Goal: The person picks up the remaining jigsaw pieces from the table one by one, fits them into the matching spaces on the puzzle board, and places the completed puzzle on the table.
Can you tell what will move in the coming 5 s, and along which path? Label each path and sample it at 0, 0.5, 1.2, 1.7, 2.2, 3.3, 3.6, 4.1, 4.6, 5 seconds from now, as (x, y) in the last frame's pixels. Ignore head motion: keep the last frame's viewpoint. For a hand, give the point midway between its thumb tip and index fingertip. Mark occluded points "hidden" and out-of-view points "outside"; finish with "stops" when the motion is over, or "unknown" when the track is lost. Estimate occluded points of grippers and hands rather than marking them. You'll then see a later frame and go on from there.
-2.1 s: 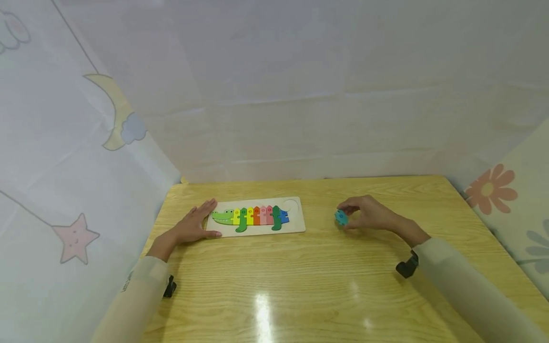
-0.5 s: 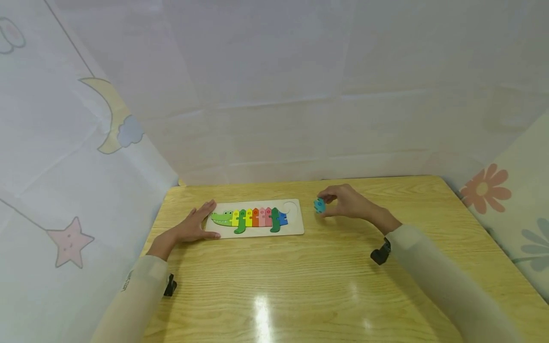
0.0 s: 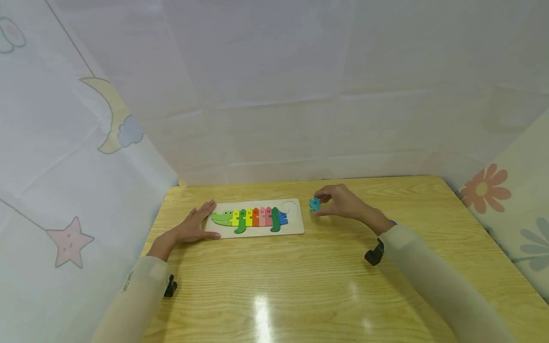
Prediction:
teal jigsaw piece: (315, 204) (310, 204) (303, 205) (298, 207) (295, 209) (292, 212) stops
right hand: (321, 207) (316, 207) (309, 209) (303, 212) (301, 215) (297, 218) (297, 219) (297, 217) (300, 214) (303, 213)

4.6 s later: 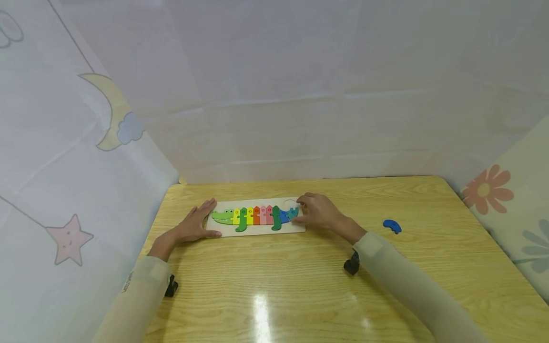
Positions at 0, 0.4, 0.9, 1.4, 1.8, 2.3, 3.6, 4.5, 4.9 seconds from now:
right hand: (300, 213) (304, 213) (313, 213) (325, 215) (334, 215) (347, 215) (379, 217) (397, 222) (399, 225)

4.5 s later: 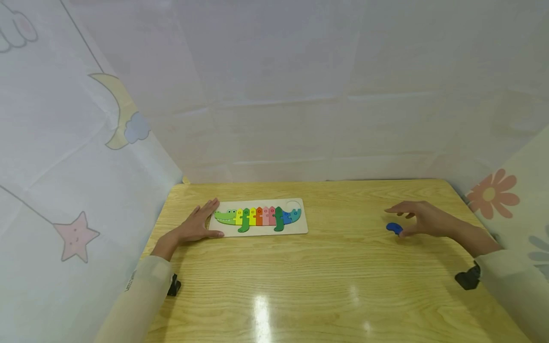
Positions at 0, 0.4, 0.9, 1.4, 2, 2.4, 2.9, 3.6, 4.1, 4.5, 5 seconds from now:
dark blue curved jigsaw piece: (395, 228) (395, 228) (396, 229) (394, 230) (391, 230) (391, 229) (389, 230) (385, 226) (378, 218) (372, 211) (363, 206)
right hand: (400, 225) (402, 228) (402, 231) (399, 233) (396, 233) (394, 233) (394, 233) (390, 228) (382, 221) (376, 214) (366, 210)

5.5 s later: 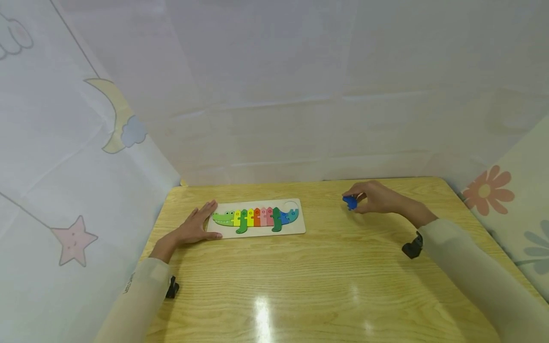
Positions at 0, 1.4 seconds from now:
dark blue curved jigsaw piece: (350, 202) (326, 197)
right hand: (356, 205) (330, 201)

